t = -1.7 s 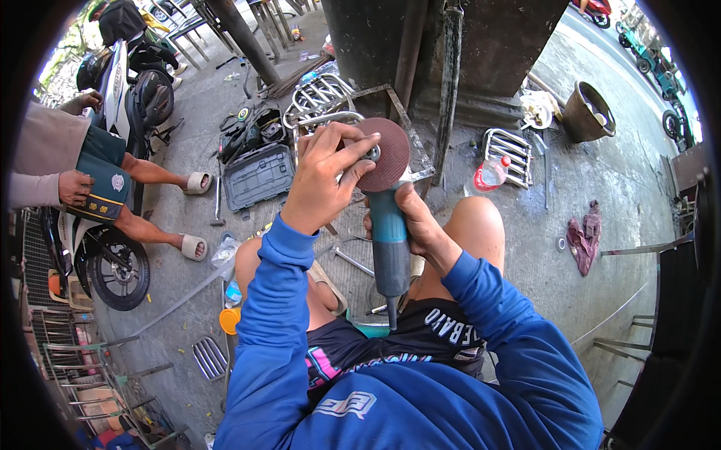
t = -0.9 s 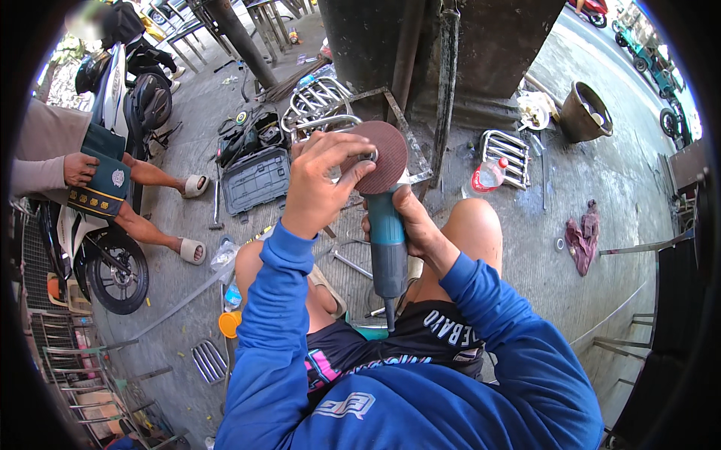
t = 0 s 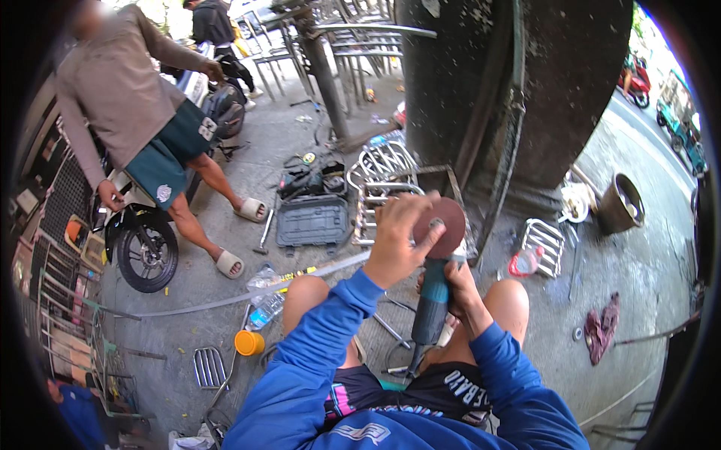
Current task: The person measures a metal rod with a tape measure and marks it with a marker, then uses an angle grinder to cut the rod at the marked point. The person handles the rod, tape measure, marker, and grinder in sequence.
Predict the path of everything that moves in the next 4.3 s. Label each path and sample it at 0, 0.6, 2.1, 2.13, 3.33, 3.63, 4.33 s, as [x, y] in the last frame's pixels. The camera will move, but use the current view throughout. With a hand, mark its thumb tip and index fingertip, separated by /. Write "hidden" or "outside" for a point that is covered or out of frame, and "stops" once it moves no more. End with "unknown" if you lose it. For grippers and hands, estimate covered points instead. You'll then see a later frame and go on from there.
teal angle grinder: [435, 281] [439, 271] [506, 217] [510, 218] [531, 332] [532, 328] [523, 273]
long flat metal strip: [265, 290] [265, 290] [265, 290] [265, 290] [285, 280] [344, 236] [378, 255]
left hand: [423, 228]/[439, 201] [433, 230]/[417, 202] [464, 254]/[465, 223] [464, 253]/[465, 224] [288, 285]/[285, 276] [346, 242]/[340, 234] [457, 234]/[451, 230]
right hand: [447, 264]/[434, 253] [430, 268]/[459, 226] [517, 201]/[502, 191] [520, 201]/[507, 190] [520, 331]/[531, 326] [520, 328]/[531, 323] [510, 277]/[524, 265]

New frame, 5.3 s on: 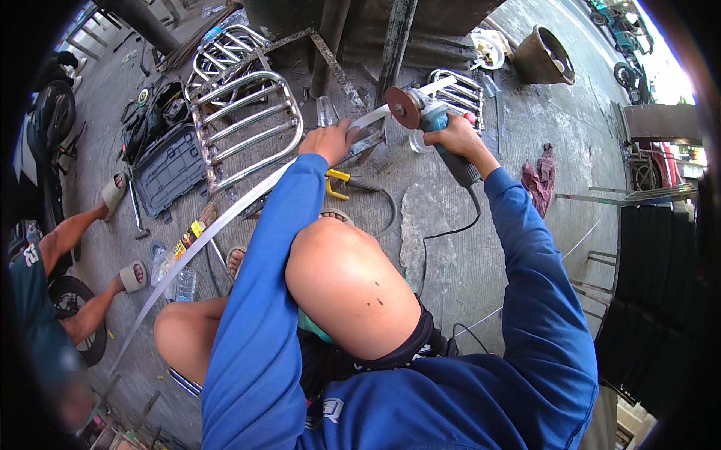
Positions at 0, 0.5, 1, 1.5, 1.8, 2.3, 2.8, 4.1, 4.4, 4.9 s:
teal angle grinder: [442, 130] [437, 128] [435, 124] stops
long flat metal strip: [248, 200] [243, 206] [238, 208] [234, 212] stops

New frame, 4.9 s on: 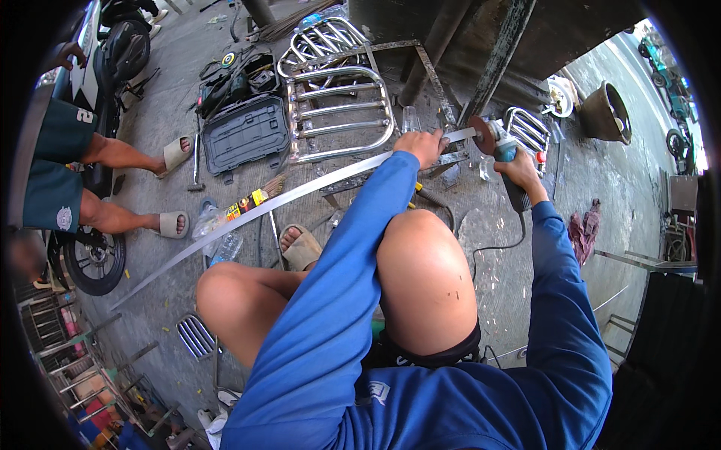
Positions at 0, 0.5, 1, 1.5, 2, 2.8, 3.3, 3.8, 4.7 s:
teal angle grinder: [506, 155] [529, 206] [521, 216] hidden hidden hidden [524, 248] [511, 258] [517, 268]
long flat metal strip: [299, 191] [286, 190] [253, 199] stops
shiny round steel rod: [278, 247] [278, 247] [278, 247] [278, 247] [278, 247] [256, 311] [128, 368] [182, 331] [308, 198]
left hand: [447, 139]/[436, 136] [455, 139]/[453, 130] [471, 233]/[463, 205] [484, 222]/[478, 194] [259, 260]/[257, 267] [274, 306]/[266, 290] [153, 289]/[143, 274] [152, 281]/[135, 253] [275, 175]/[287, 168]
right hand: [497, 165]/[507, 155] [541, 194]/[532, 191] [527, 205]/[520, 206] [505, 245]/[500, 248] [500, 246]/[496, 249] [504, 222]/[499, 225] [535, 240]/[529, 239] [526, 248]/[522, 249] [527, 259]/[523, 259]

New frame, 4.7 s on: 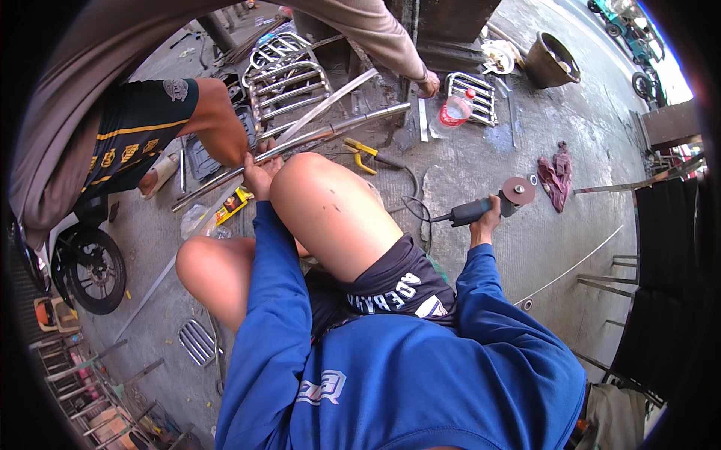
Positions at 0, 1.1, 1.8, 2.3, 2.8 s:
teal angle grinder: [487, 207] [477, 214] [473, 221] [464, 225] [470, 228]
shiny round steel rod: [268, 155] [291, 148] [289, 148] [264, 154] [228, 150]
left hand: [245, 154]/[255, 148] [283, 148]/[286, 153] [277, 147]/[282, 152] [244, 163]/[256, 169] [182, 164]/[193, 163]
right hand: [493, 195]/[491, 197] [478, 202]/[476, 204] [476, 208]/[471, 211] [468, 212]/[459, 218] [458, 234]/[465, 232]

